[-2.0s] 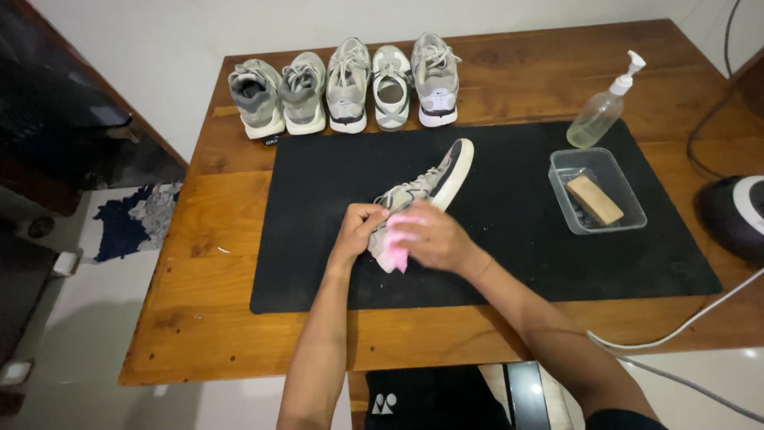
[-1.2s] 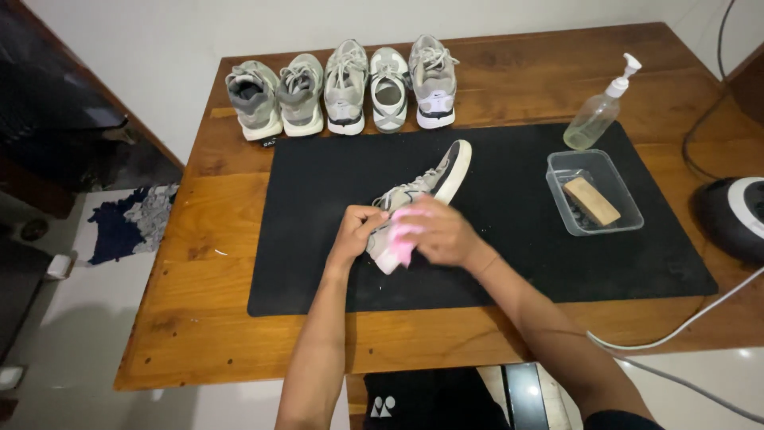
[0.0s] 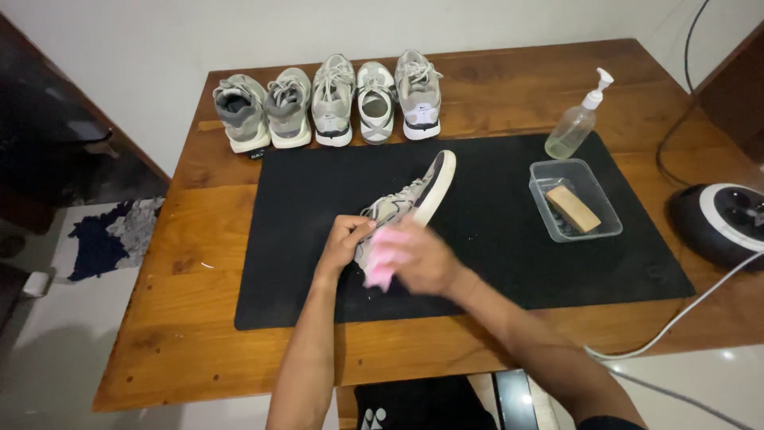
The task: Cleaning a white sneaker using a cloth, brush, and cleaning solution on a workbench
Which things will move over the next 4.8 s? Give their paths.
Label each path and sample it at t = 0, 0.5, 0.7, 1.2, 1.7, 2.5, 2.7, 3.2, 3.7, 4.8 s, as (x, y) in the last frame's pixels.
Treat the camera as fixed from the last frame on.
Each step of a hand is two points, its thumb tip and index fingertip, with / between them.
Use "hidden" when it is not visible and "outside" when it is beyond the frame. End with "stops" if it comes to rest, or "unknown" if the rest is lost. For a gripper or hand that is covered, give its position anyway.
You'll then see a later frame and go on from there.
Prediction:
grey and white sneaker with dark toe trim: (405, 210) (404, 216) (404, 211) (404, 217) (403, 215) (402, 213) (405, 211) (402, 217) (397, 218) (396, 223)
pink cloth: (384, 256) (417, 211) (389, 244) (428, 202) (416, 207) (411, 219) (379, 261) (402, 240) (407, 226) (411, 219)
left hand: (375, 223)/(366, 241) (375, 225)/(366, 243) (375, 224)/(367, 242) (375, 224)/(365, 242) (372, 225)/(366, 241) (373, 222)/(366, 240) (374, 223)/(367, 242) (369, 228)/(366, 242) (365, 229)/(360, 244) (364, 238)/(362, 247)
right hand: (399, 262)/(382, 269) (426, 211)/(414, 215) (402, 255)/(388, 257) (440, 203)/(422, 204) (423, 211)/(412, 214) (422, 219)/(409, 229) (378, 272)/(374, 276) (412, 251)/(398, 253) (412, 236)/(400, 231) (414, 225)/(406, 226)

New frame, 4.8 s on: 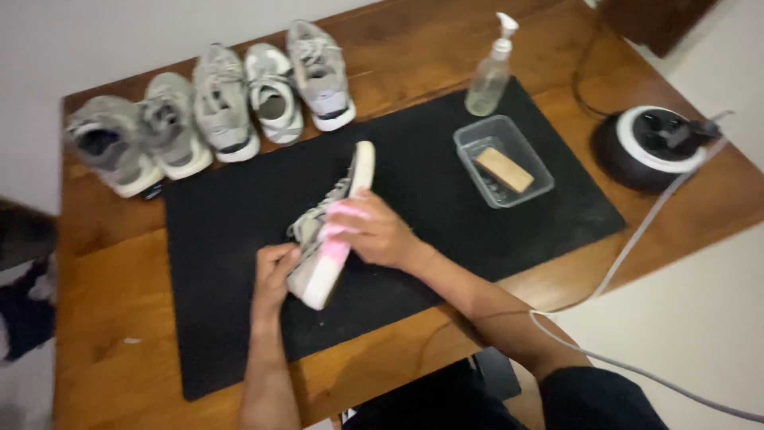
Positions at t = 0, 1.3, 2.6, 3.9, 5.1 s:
pink cloth: (338, 231) (349, 230) (421, 191) stops
wooden shoe brush: (504, 171) (504, 171) (480, 147) (355, 231) (335, 276)
right hand: (340, 241)/(333, 242) (365, 240)/(346, 241) (479, 150)/(473, 122) (364, 260)/(337, 249) (352, 298)/(322, 300)

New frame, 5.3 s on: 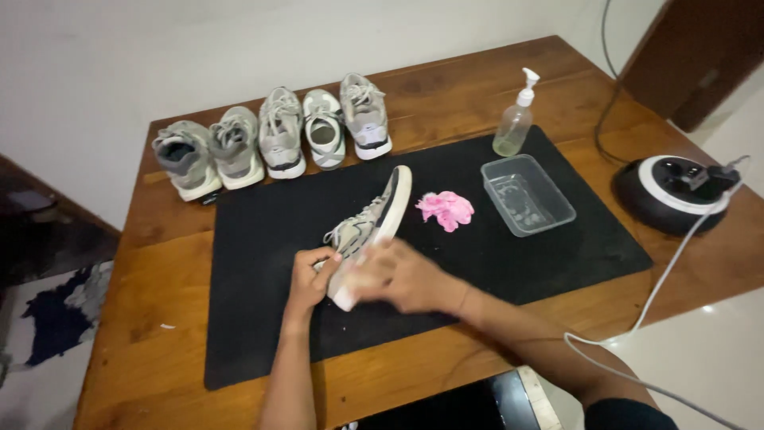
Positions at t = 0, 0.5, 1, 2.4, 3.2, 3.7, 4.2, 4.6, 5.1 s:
wooden shoe brush: (361, 275) (357, 298) (361, 275) (383, 233) (360, 274) (366, 281) (360, 282) (368, 265) (369, 269)
right hand: (375, 295)/(351, 297) (372, 305)/(351, 309) (387, 276)/(362, 279) (409, 246)/(387, 237) (391, 268)/(367, 265) (388, 280)/(365, 284) (387, 274)/(361, 285) (391, 269)/(370, 271) (394, 267)/(381, 257)

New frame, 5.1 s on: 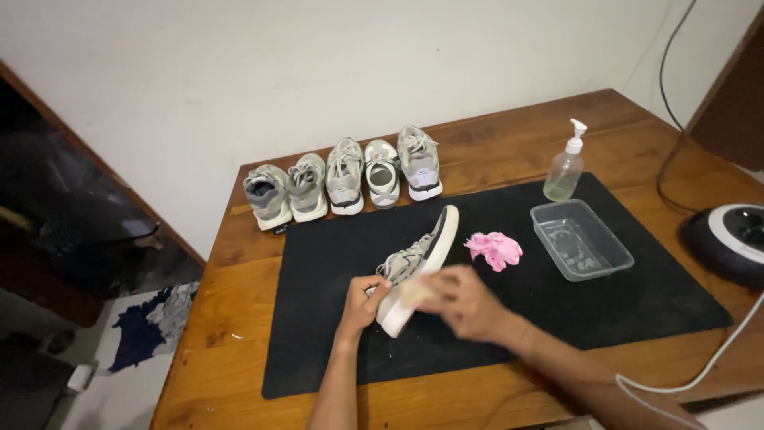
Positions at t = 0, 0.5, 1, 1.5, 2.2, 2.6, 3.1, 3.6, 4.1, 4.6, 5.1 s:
wooden shoe brush: (415, 294) (436, 263) (441, 255) (424, 273) (444, 255) (420, 277) (411, 287) (405, 302) (404, 309) (411, 308) (420, 285)
right hand: (439, 299)/(427, 289) (451, 280)/(434, 279) (454, 275)/(439, 271) (442, 288)/(424, 288) (459, 274)/(444, 271) (438, 292)/(423, 292) (431, 299)/(418, 301) (424, 310)/(407, 314) (426, 315)/(411, 317) (418, 327)/(417, 316) (427, 304)/(407, 304)

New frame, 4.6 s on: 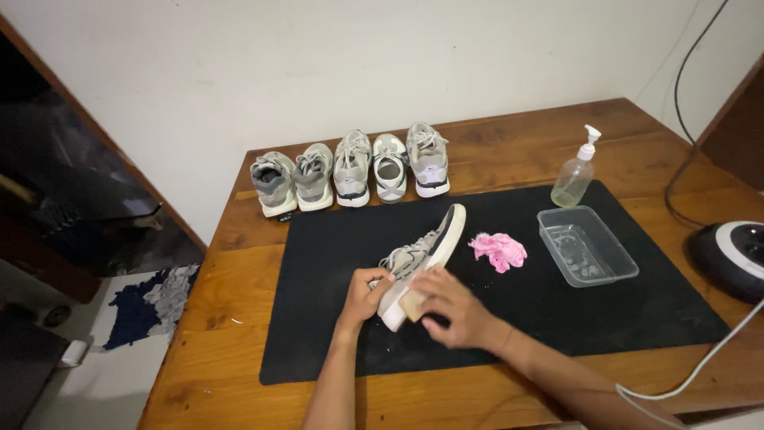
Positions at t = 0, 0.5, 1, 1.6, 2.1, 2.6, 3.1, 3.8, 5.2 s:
wooden shoe brush: (414, 302) (424, 281) (436, 267) (440, 267) (422, 289) (421, 294) (429, 282) (404, 317) (412, 307)
left hand: (395, 277)/(394, 288) (396, 277)/(394, 289) (395, 276)/(393, 288) (396, 276)/(394, 288) (396, 275)/(393, 289) (397, 276)/(394, 289) (396, 276)/(394, 290) (396, 275)/(391, 290) (387, 271)/(374, 291)
right hand: (420, 322)/(420, 310) (430, 300)/(410, 298) (424, 291)/(416, 282) (438, 288)/(427, 280) (430, 304)/(414, 302) (427, 309)/(413, 308) (432, 306)/(416, 300) (411, 329)/(400, 334) (410, 328)/(401, 319)

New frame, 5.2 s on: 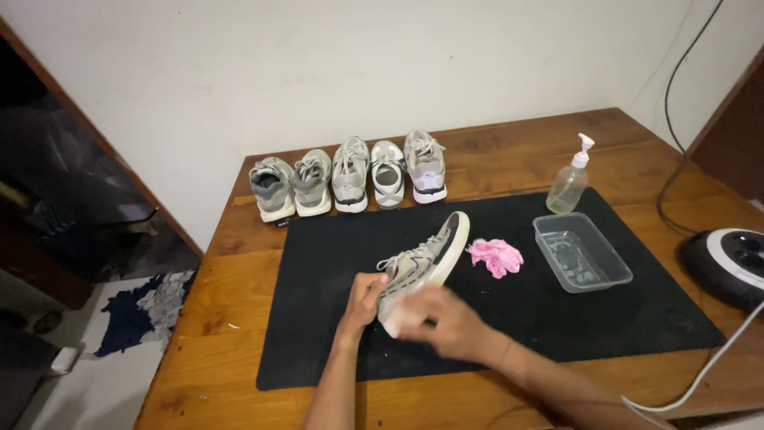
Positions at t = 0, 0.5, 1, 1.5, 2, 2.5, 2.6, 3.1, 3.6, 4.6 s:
wooden shoe brush: (411, 311) (399, 330) (407, 321) (409, 317) (410, 322) (401, 333) (411, 303) (423, 284) stops
left hand: (385, 275)/(372, 295) (382, 274)/(393, 294) (384, 275)/(396, 284) (383, 276)/(392, 289) (385, 277)/(375, 299) (383, 277)/(373, 298) (384, 276)/(374, 299) (390, 275)/(377, 299) (385, 277)/(384, 293) (386, 275)/(374, 297)
right hand: (409, 331)/(400, 323) (400, 351)/(394, 329) (412, 337)/(397, 338) (420, 328)/(407, 333) (418, 334)/(408, 339) (413, 344)/(402, 351) (423, 319)/(406, 325) (427, 305)/(414, 305) (423, 306)/(416, 297) (428, 302)/(414, 305)

